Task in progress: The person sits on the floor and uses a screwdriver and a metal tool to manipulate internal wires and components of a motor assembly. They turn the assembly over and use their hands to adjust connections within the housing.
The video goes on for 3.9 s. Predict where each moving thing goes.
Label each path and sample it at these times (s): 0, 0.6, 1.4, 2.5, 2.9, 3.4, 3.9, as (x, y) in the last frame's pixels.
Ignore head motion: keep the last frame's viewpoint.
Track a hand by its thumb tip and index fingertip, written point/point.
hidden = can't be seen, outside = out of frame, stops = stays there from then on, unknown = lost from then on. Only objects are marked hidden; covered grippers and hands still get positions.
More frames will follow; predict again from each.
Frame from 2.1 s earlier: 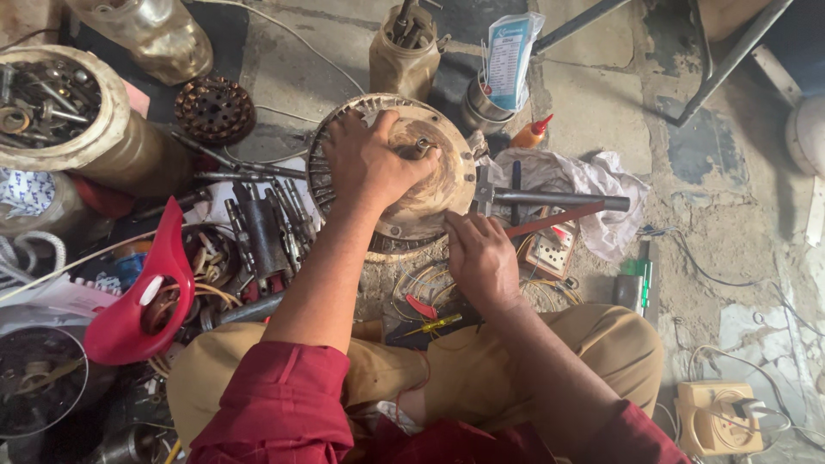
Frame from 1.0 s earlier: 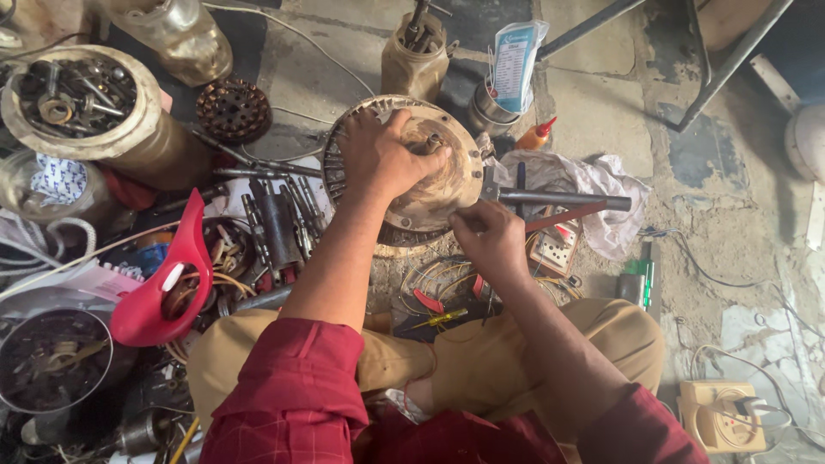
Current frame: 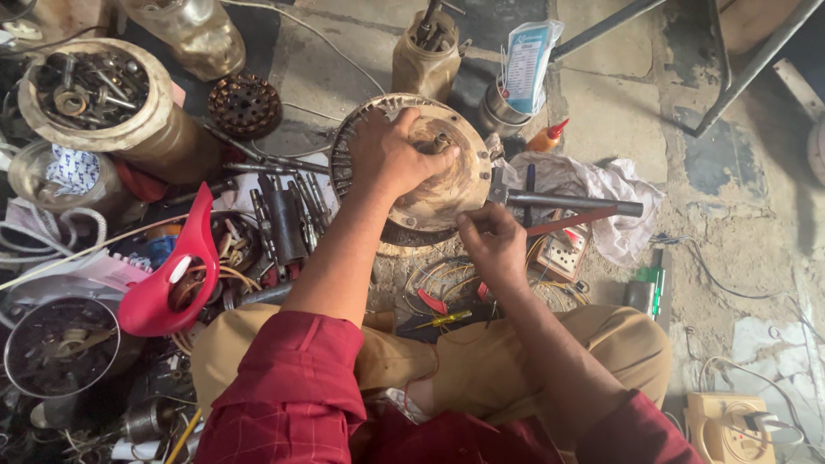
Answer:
hammer with dark metal handle: (554, 201) (554, 201) (554, 201) (554, 201) (572, 212) (611, 88) (553, 89)
left hand: (454, 157)/(416, 112) (414, 136)/(379, 105) (366, 151)/(364, 140) (362, 166)/(355, 147) (365, 160)/(359, 143) (369, 157)/(362, 137) (370, 158)/(364, 137)
right hand: (460, 217)/(466, 220) (462, 218)/(465, 216) (457, 218)/(463, 223) (513, 208)/(515, 194) (535, 214)/(533, 196) (578, 122)/(591, 113) (533, 127)/(542, 117)

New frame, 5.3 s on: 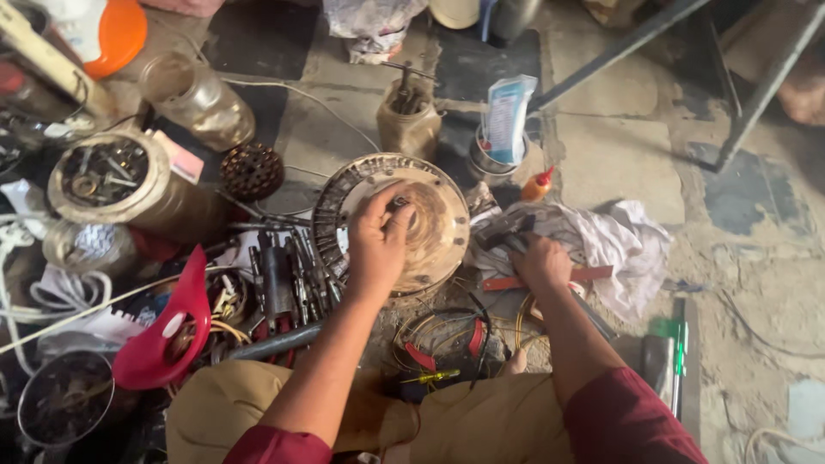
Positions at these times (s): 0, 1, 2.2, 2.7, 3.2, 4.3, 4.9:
white plug with cord: hidden (230, 189) (234, 177) (237, 175) (323, 165) stops
left hand: (411, 208)/(406, 187) (290, 192)/(295, 187) (302, 188)/(305, 190) (307, 194)/(311, 196) (321, 198)/(319, 198) (405, 355)/(410, 335) (405, 324)/(409, 319)
right hand: (508, 254)/(521, 235) (481, 291)/(494, 279) (424, 283)/(436, 249) (429, 286)/(438, 263) (438, 286)/(439, 270) (415, 346)/(410, 344) (467, 300)/(467, 289)

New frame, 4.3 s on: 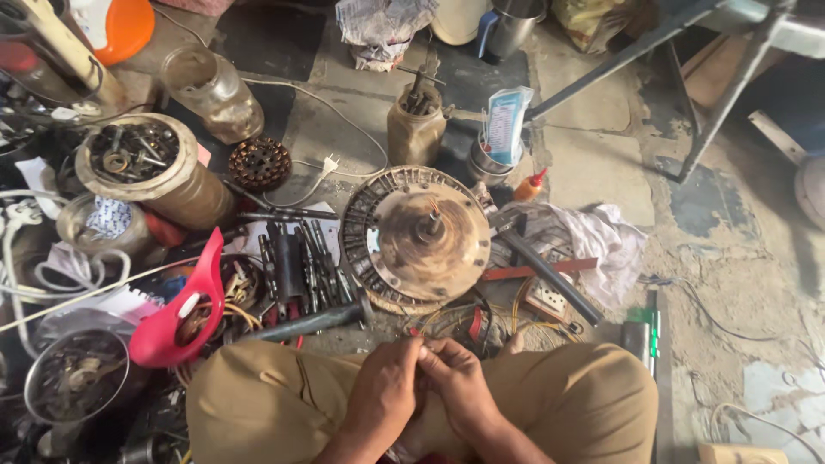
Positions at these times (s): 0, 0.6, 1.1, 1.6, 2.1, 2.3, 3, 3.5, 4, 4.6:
left hand: (414, 360)/(419, 341) (410, 331)/(413, 327) (413, 326)/(422, 324) (420, 346)/(417, 336) (430, 341)/(423, 316) (434, 342)/(431, 310) (384, 276)/(351, 266) (355, 213)/(342, 220) (353, 236)/(341, 235) (355, 262)/(344, 252)
right hand: (422, 352)/(417, 350) (470, 307)/(468, 297) (438, 341)/(434, 333) (433, 358)/(427, 342) (434, 357)/(435, 336) (441, 354)/(441, 332) (495, 233)/(495, 226) (475, 228)/(478, 224) (450, 289)/(450, 281) (450, 303)/(450, 294)

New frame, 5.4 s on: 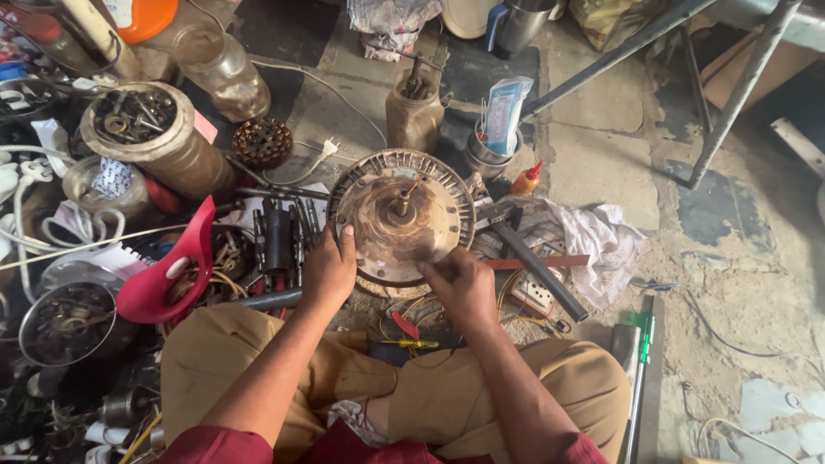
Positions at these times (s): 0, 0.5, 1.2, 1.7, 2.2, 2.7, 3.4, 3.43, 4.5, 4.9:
left hand: (350, 229)/(340, 221) (352, 229)/(340, 227) (350, 236)/(347, 234) (431, 276)/(435, 256) (417, 199)/(392, 191) (404, 198)/(407, 184) (413, 223)/(390, 170) (415, 220)/(391, 167) (427, 219)/(396, 163) (429, 220)/(395, 165)
right hand: (423, 268)/(441, 269) (431, 269)/(444, 266) (426, 267)/(441, 267) (443, 270)/(436, 265) (476, 231)/(480, 230) (465, 204)/(467, 192) (457, 201)/(458, 192) stops

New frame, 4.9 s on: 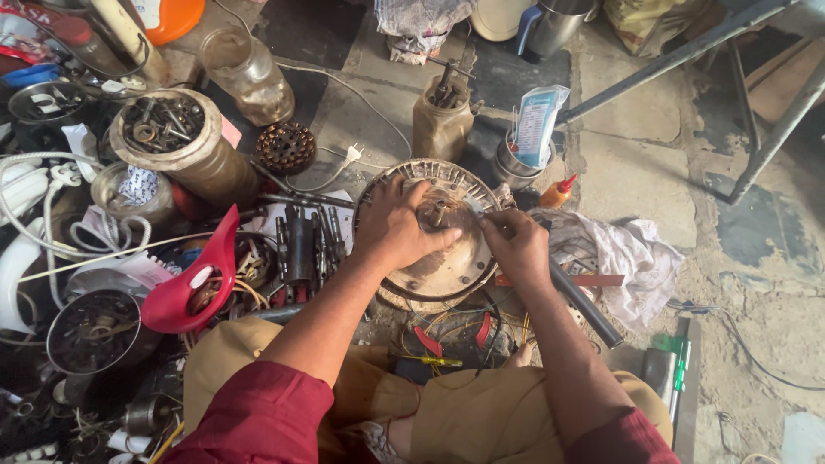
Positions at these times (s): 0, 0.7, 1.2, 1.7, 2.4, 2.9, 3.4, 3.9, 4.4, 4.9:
small yellow screwdriver: (438, 362) (438, 362) (438, 362) (438, 362) (438, 362) (438, 362) (438, 362) (438, 362) (438, 362) (426, 349)
left hand: (458, 239)/(424, 179) (458, 239)/(423, 180) (459, 240)/(425, 180) (459, 242)/(425, 181) (459, 244)/(422, 181) (459, 244)/(423, 182) (454, 245)/(427, 179) (449, 240)/(443, 186) (442, 210)/(439, 192) (437, 205)/(431, 196)
right hand: (485, 224)/(489, 215) (486, 224)/(492, 217) (488, 223)/(494, 215) (488, 224)/(495, 219) (489, 226)/(493, 221) (491, 227)/(493, 220) (489, 231)/(492, 226) (488, 241)/(494, 237) (499, 289)/(502, 282) (432, 357)/(428, 336)

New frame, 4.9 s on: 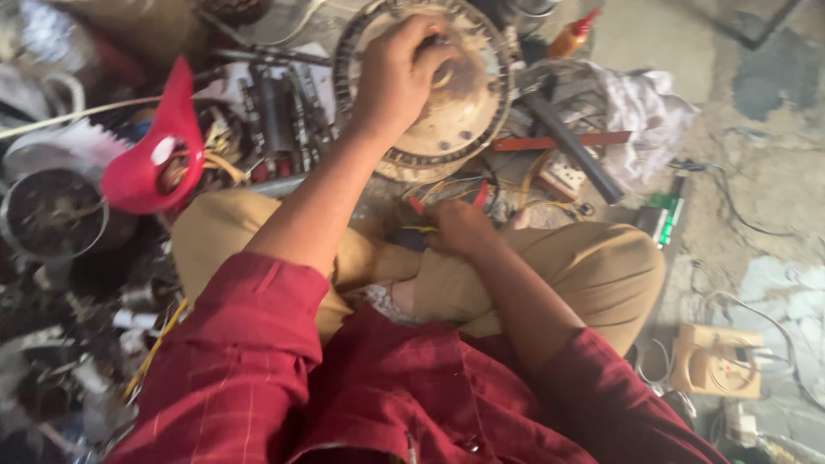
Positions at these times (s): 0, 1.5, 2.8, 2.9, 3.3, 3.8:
round fan motor assembly: (424, 85) (446, 70) (446, 70) (446, 70) (455, 65) (446, 64)
small yellow screwdriver: (425, 229) (464, 190) stops
small dirty white rag: (382, 300) (419, 274) (370, 257) (380, 280) (424, 243) (424, 243)
left hand: (451, 46)/(444, 33) (398, 245)/(389, 236) (369, 251)/(364, 217) (379, 285)/(391, 226) (458, 44)/outside (488, 24)/(474, 10)
right hand: (430, 238)/(426, 216) (428, 248)/(420, 233) (573, 252)/(575, 239) (645, 253)/(649, 251) (629, 295)/(648, 294) (634, 289)/(641, 292)

